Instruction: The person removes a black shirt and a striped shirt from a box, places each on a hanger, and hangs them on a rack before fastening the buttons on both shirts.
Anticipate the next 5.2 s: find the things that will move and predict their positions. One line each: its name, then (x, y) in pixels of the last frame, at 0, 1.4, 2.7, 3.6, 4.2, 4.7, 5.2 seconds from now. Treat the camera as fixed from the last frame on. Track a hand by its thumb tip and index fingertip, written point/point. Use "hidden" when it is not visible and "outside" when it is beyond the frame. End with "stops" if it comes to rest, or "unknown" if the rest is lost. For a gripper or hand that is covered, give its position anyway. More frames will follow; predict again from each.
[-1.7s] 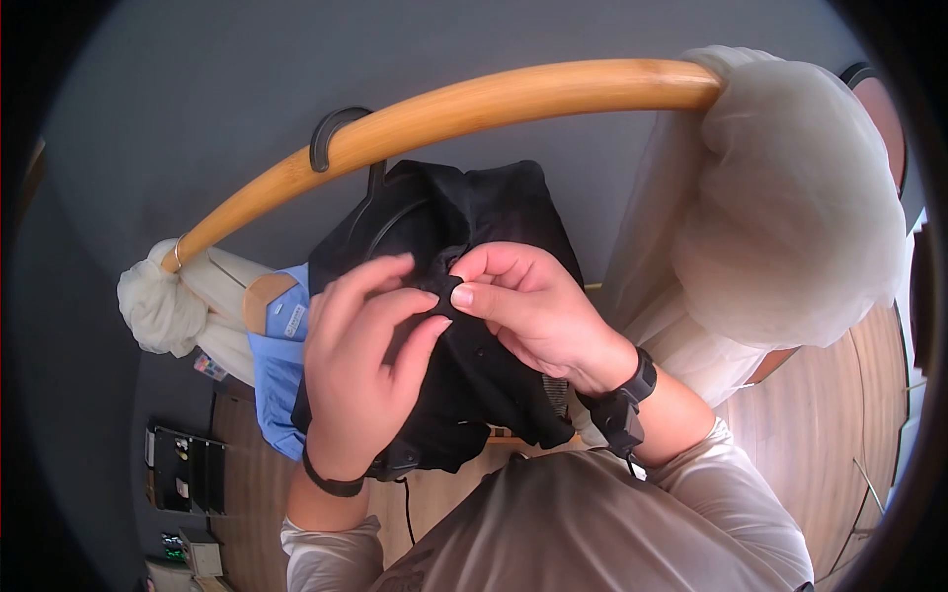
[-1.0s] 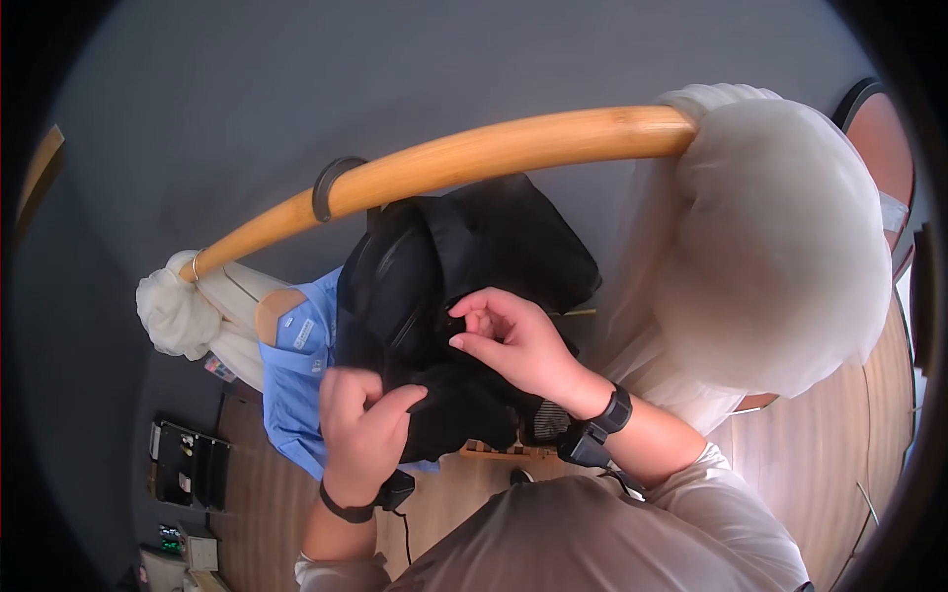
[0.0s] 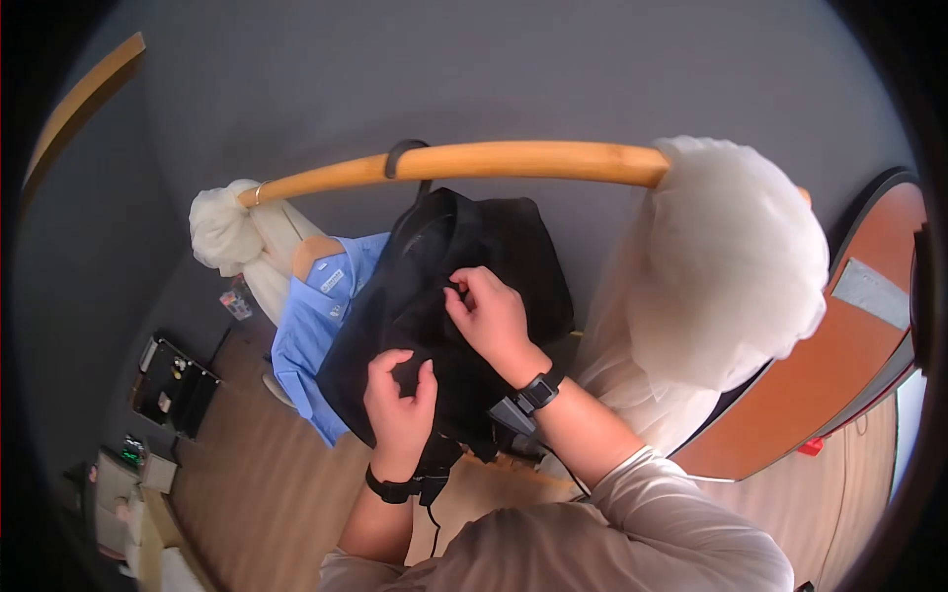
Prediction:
black shirt: (437, 311) (354, 358) (377, 359) (376, 354) (367, 356) (357, 351) (350, 351)
black plastic hanger: (419, 207) (385, 235) (397, 234) (399, 232) (392, 238) (386, 241) (381, 241)
left hand: (429, 364)/(408, 353) (399, 349)/(380, 310) (421, 348)/(410, 313) (428, 345)/(421, 310) (427, 340)/(390, 320) (428, 338)/(394, 325) (412, 337)/(393, 327)
right hand: (451, 292)/(460, 281) (438, 335)/(435, 328) (450, 330)/(449, 318) (453, 332)/(460, 322) (451, 333)/(454, 330) (440, 334)/(444, 333) (440, 330)/(450, 319)

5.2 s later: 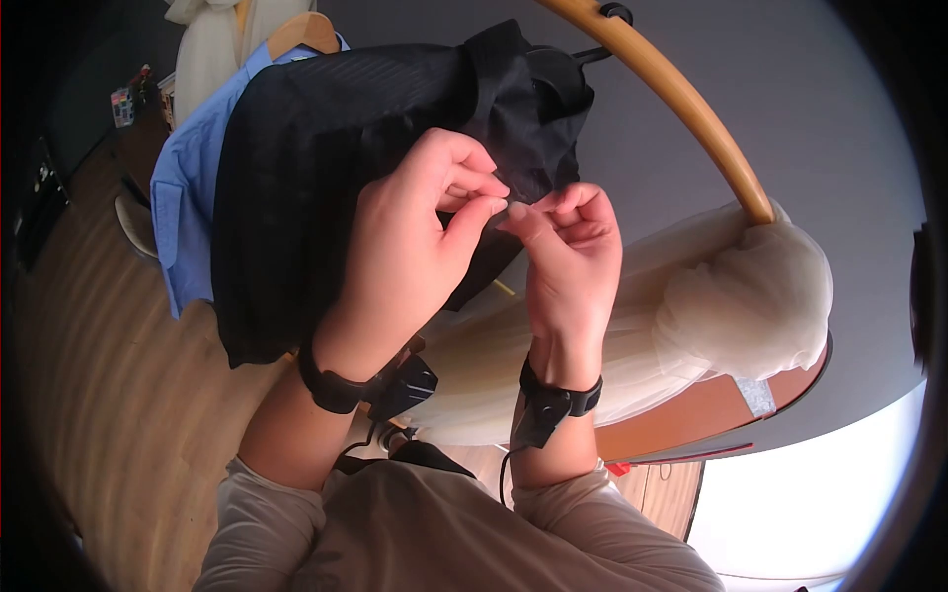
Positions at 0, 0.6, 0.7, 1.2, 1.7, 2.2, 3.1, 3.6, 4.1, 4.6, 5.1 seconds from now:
black shirt: (355, 170) (368, 169) (365, 166) (420, 264) (436, 241) (448, 219) (471, 219) (472, 216) (471, 217) (451, 218) (450, 222)
black plastic hanger: (557, 65) (549, 69) (549, 68) (539, 75) (527, 74) (518, 76) (519, 77) (513, 75) (496, 68) stops
left hand: (490, 196)/(484, 169) (491, 204)/(483, 176) (494, 201)/(487, 172) (487, 174)/(539, 149) (482, 187)/(495, 170) (511, 169)/(530, 156) (519, 165)/(519, 184) (526, 165)/(531, 176) (546, 160)/(566, 165) (570, 148)/(597, 123) (561, 152)/(586, 129)
right hand: (523, 207)/(554, 203) (507, 215)/(540, 209) (506, 214)/(541, 207) (504, 226)/(522, 179) (541, 170)/(545, 139) (550, 157)/(557, 137) (569, 166)/(564, 149) (572, 163)/(580, 149) (587, 169)/(602, 140) (581, 169)/(586, 139) (589, 167)/(593, 134)

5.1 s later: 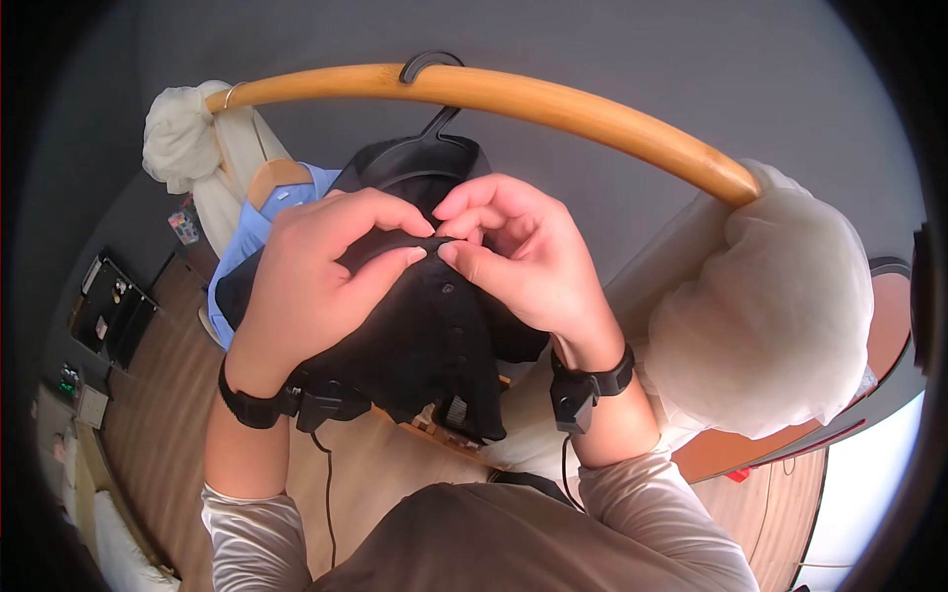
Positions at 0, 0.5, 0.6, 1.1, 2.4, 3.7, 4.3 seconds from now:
black shirt: (415, 311) (433, 314) (430, 316) (452, 310) (431, 269) (505, 346) (505, 346)
black plastic hanger: (421, 152) (406, 154) (396, 153) (409, 149) (432, 148) (573, 176) (573, 176)
left hand: (405, 255)/(413, 225) (404, 270)/(407, 250) (402, 281)/(400, 258) (419, 311)/(407, 310) (314, 280)/(309, 248) unknown
right hand: (449, 251)/(438, 217) (444, 256)/(452, 220) (437, 263)/(443, 232) (457, 255)/(453, 222) (523, 306)/(556, 274) unknown

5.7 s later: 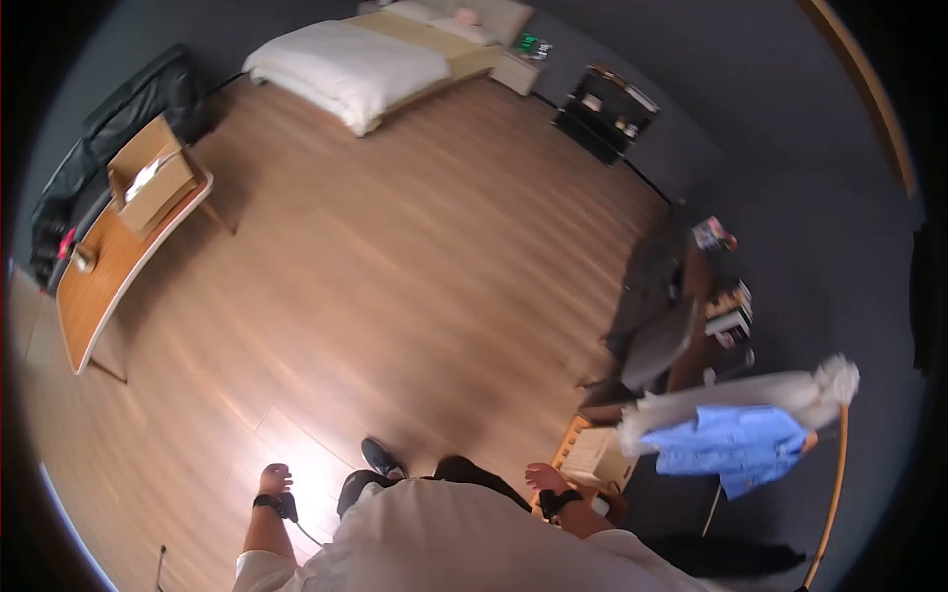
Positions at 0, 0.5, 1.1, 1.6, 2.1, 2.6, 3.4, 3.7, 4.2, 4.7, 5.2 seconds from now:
striped shirt: hidden (165, 162) (165, 162) (165, 162) (165, 162) (165, 162) (153, 165) (144, 163) (146, 170) (114, 178) (116, 171)
left hand: (287, 469)/(287, 469) (288, 491)/(290, 494) (283, 431)/(289, 438) (152, 323)/(156, 326) (151, 317)/(153, 320) (121, 185)/(121, 188) (127, 186)/(133, 189) (130, 171)/(134, 177) (126, 176)/(132, 173) (92, 193)/(95, 185) (98, 179)/(103, 175)
right hand: (525, 471)/(526, 472) (476, 350)/(475, 352) (316, 215)/(318, 218) (236, 186)/(241, 188) (164, 162)/(163, 163) (168, 163)/(168, 166) (159, 148)/(159, 153) (137, 147)/(137, 153) (155, 140)/(156, 145) (155, 165)/(162, 167) (123, 163)/(124, 154)

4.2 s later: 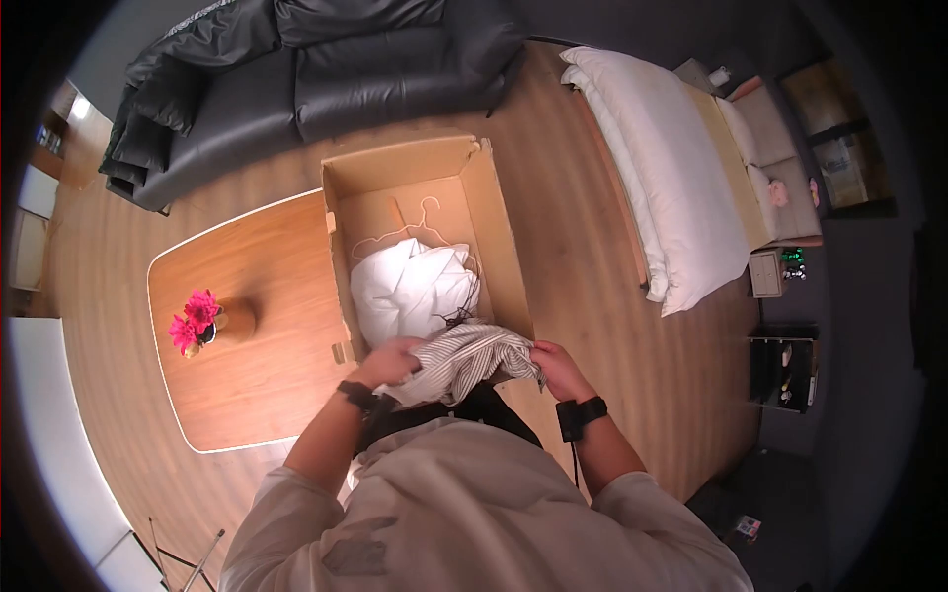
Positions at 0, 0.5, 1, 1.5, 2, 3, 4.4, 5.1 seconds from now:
striped shirt: (462, 363) (378, 346) (395, 354) (424, 339) (396, 334) (397, 357) (413, 358) (404, 358)
pink wire hanger: (418, 229) (418, 229) (418, 229) (418, 229) (418, 229) (418, 229) (498, 202) (481, 311)
wooden hanger: (400, 216) (400, 216) (400, 216) (400, 216) (400, 216) (400, 216) (515, 246) (505, 267)
left hand: (415, 364)/(428, 351) (304, 365)/(312, 344) (346, 391)/(360, 372) (382, 343)/(356, 296) (337, 349)/(340, 333) (367, 446)/(361, 418) (357, 425)/(360, 394) (361, 397)/(356, 366)
right hand: (522, 352)/(514, 351) (479, 346)/(482, 339) (421, 350)/(416, 295) (448, 337)/(431, 318) (454, 341)/(449, 318) (468, 305)/(470, 296) (519, 226)/(520, 245) (535, 255)/(536, 274)

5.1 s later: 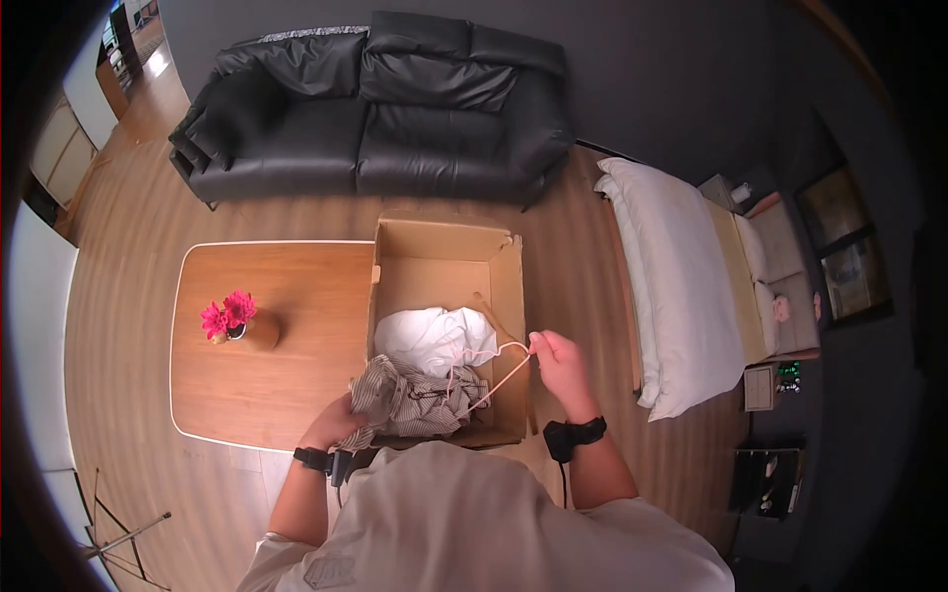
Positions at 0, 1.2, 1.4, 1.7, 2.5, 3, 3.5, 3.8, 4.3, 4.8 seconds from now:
striped shirt: (412, 400) (445, 388) (455, 397) (459, 400) (429, 408) (434, 427) (452, 408) (506, 449) (647, 591) outside
pink wire hanger: (486, 370) (416, 318) (407, 311) (425, 310) (456, 309) (445, 298) (445, 298) (445, 298) (445, 298) hidden
wooden hanger: (511, 343) (425, 319) (451, 342) (414, 323) (343, 349) (407, 355) (490, 380) (533, 438) outside outside
left hand: (370, 419)/(370, 395) (411, 321)/(435, 315) (434, 341)/(452, 331) (413, 341)/(417, 313) (339, 363)/(355, 350) (400, 362)/(416, 370) (449, 433)/(472, 364) (498, 481)/(559, 425) (602, 557)/(639, 548) outside
right hand: (535, 335)/(533, 350) (481, 438)/(491, 355) (477, 414)/(495, 342) (518, 384)/(512, 370) (504, 324)/(500, 308) (452, 374)/(435, 349) (466, 402)/(476, 384) (528, 429)/(530, 419) outside outside

